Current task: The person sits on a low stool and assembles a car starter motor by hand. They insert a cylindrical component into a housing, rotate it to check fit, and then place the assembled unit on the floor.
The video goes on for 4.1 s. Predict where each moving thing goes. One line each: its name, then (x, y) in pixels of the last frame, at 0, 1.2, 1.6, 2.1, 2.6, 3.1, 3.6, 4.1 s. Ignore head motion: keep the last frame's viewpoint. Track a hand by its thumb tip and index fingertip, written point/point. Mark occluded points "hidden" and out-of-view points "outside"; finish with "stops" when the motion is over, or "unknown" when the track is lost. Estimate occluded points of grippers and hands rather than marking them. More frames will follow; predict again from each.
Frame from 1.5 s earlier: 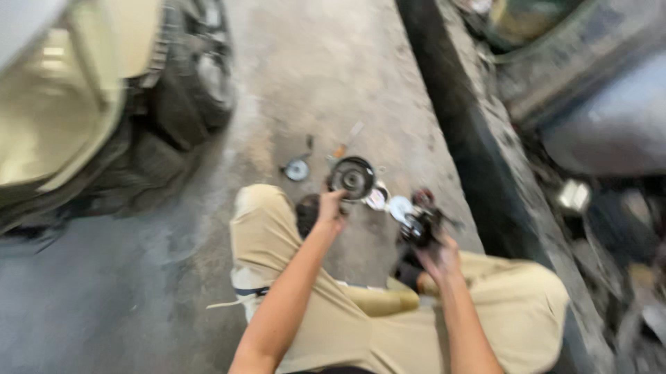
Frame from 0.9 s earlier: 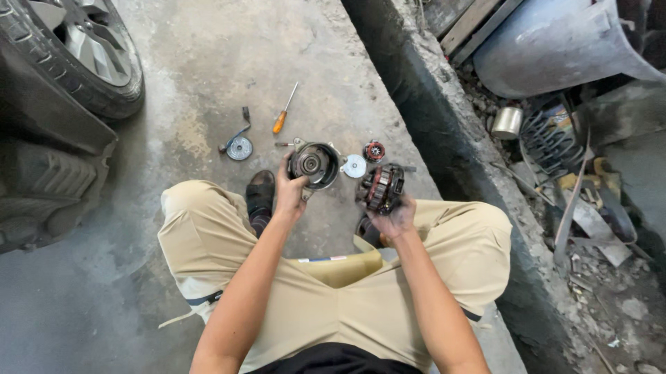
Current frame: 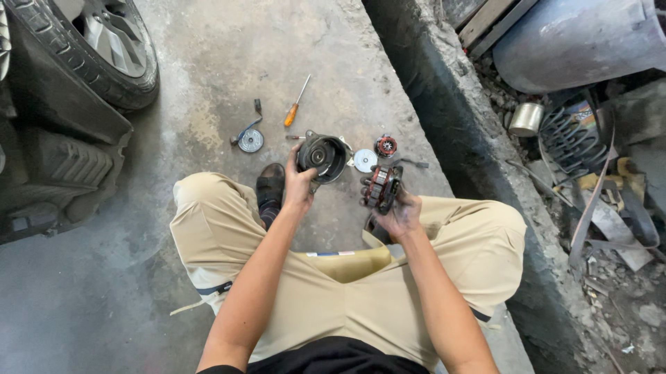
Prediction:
round metal motor housing: (323, 158) (317, 157) (317, 157) (316, 157) (335, 168) (348, 177) stops
motor armature with black brush plate: (384, 188) (384, 186) (376, 188) (373, 180) (371, 186) (368, 190) stops
left hand: (318, 171)/(303, 139) (312, 167)/(299, 138) (311, 166)/(300, 138) (320, 170)/(303, 134) (324, 176)/(327, 142) (348, 185)/(350, 157) (348, 186)/(346, 163) (346, 188)/(344, 162)
right hand: (405, 187)/(375, 171) (405, 187)/(377, 169) (397, 186)/(371, 170) (387, 181)/(371, 165) (388, 186)/(371, 171) (379, 190)/(367, 176) stops

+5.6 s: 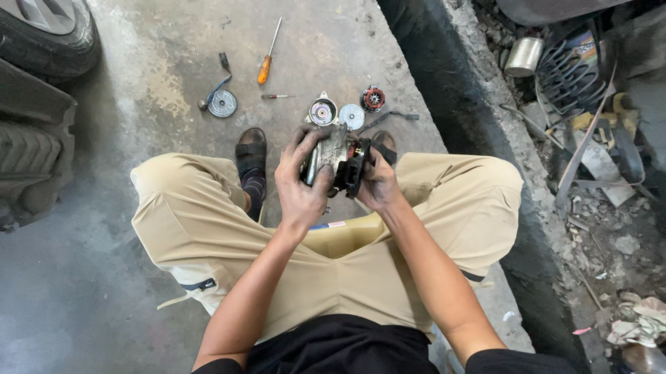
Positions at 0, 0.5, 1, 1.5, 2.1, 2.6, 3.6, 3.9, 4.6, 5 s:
round metal motor housing: (327, 156) (329, 158) (324, 155) (323, 156) (312, 150) (314, 150) (329, 146) (326, 145) (318, 146) (321, 148)
motor armature with black brush plate: (354, 165) (351, 165) (346, 164) (345, 164) (385, 162) (387, 147) (363, 147) (360, 147) (357, 149) (355, 151)
left hand: (329, 171)/(321, 134) (331, 171)/(324, 134) (324, 166)/(319, 132) (322, 164)/(318, 131) (307, 154)/(310, 125) (303, 146)/(309, 121) (353, 152)/(321, 124) (350, 152)/(320, 122) (342, 153)/(316, 126) (346, 156)/(318, 128)
right hand: (368, 168)/(346, 138) (362, 164)/(338, 144) (357, 162)/(335, 143) (358, 164)/(337, 145) (409, 150)/(371, 137) (401, 150)/(374, 128) (383, 138)/(367, 129) (383, 135)/(369, 127) (356, 153)/(362, 127) (384, 137)/(365, 130)

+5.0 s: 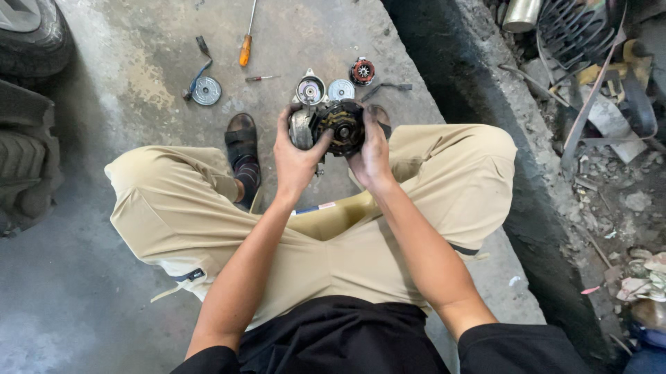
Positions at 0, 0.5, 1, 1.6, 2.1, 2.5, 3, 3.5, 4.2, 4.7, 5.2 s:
round metal motor housing: (303, 128) (330, 140) (350, 158) (335, 151) (335, 145) (327, 145) (319, 139) (307, 134) (303, 133) (298, 130) (320, 145)
motor armature with black brush plate: (340, 128) (360, 130) (388, 152) (368, 136) (366, 136) (368, 138) (360, 130) (346, 129) (343, 128) (342, 124) (350, 141)
left hand: (329, 134)/(298, 106) (358, 148)/(320, 118) (382, 183)/(344, 147) (368, 162)/(324, 129) (368, 158)/(324, 123) (351, 155)/(320, 122) (348, 148)/(310, 118) (333, 138)/(300, 115) (334, 140)/(294, 116) (316, 133)/(291, 116) (323, 155)/(312, 116)
right hand: (368, 111)/(349, 104) (390, 109)/(371, 112) (411, 117)/(378, 130) (397, 109)/(371, 114) (392, 105)/(369, 111) (394, 103)/(370, 113) (386, 106)/(357, 108) (358, 125)/(348, 110) (357, 128)/(344, 111) (343, 135)/(353, 103) (339, 150)/(366, 138)

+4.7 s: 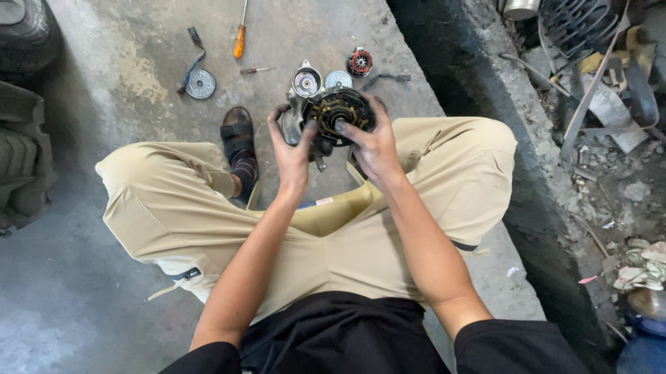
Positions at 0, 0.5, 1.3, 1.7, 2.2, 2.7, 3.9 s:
round metal motor housing: (295, 123) (317, 138) (319, 135) (311, 128) (299, 118) stops
motor armature with black brush plate: (339, 116) (348, 134) (353, 128) (348, 122) (341, 126) (346, 120) (352, 112)
left hand: (313, 126)/(287, 108) (319, 148)/(308, 108) (330, 139)/(311, 106) (317, 130)/(300, 104) (294, 126)/(281, 93) (293, 127)/(281, 92) (297, 124)/(287, 98)
right hand: (340, 127)/(350, 94) (336, 143)/(363, 131) (337, 142)/(367, 119) (334, 138)/(363, 114) (329, 138)/(353, 121) (329, 136)/(361, 114) (361, 118)/(352, 103)

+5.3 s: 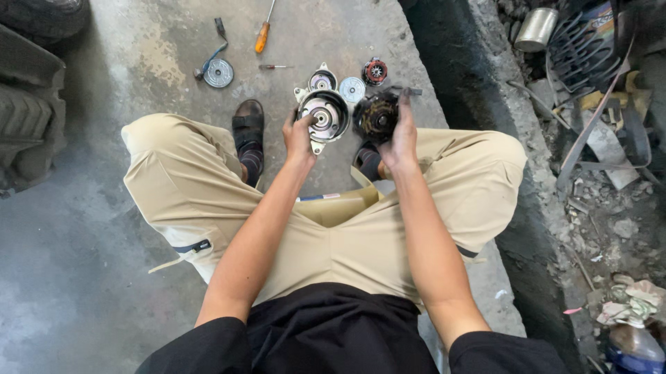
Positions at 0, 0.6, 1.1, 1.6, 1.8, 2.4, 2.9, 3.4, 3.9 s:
round metal motor housing: (323, 115) (329, 118) (330, 116) (333, 118) (332, 119) (332, 120) (328, 120) (258, 125) (218, 138)
motor armature with black brush plate: (377, 117) (377, 116) (373, 119) (370, 125) (369, 127) (369, 127) (367, 125) (367, 150) (345, 187)
left hand: (313, 118)/(308, 99) (318, 119)/(311, 98) (336, 121)/(314, 98) (344, 130)/(321, 100) (345, 132)/(321, 102) (344, 131)/(322, 105) (318, 116)/(309, 102) (246, 123)/(236, 124) (216, 148)/(209, 156)
right hand: (406, 92)/(380, 94) (406, 92)/(383, 93) (401, 101)/(384, 101) (392, 108)/(379, 107) (392, 110)/(380, 109) (391, 109)/(378, 110) (391, 108)/(380, 107) (388, 134)/(374, 131) (364, 171)/(353, 171)

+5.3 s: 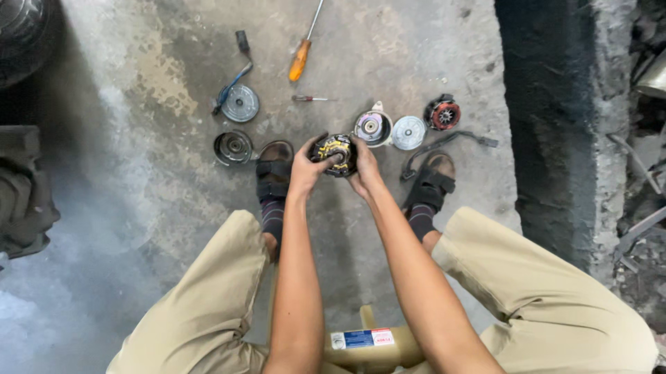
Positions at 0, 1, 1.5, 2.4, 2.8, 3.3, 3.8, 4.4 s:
motor armature with black brush plate: (335, 155) (344, 174) (348, 180) (358, 164) (360, 130) (363, 280) (373, 364) (361, 358)
motor armature with black brush plate: (442, 113) (444, 117) (447, 117) (447, 131) (469, 140) outside outside outside
left hand: (344, 154)/(333, 129) (348, 173)/(340, 153) (351, 181)/(343, 162) (361, 166)/(355, 143) (362, 137)/(351, 104) (375, 303)/(358, 247) outside/(366, 321) (372, 370)/(354, 317)
right hand: (351, 124)/(335, 126) (430, 130)/(463, 103) (428, 122)/(467, 104) (467, 138)/(448, 112) (453, 144)/(466, 96) (528, 331)/(490, 253) outside/(504, 320) outside/(507, 339)

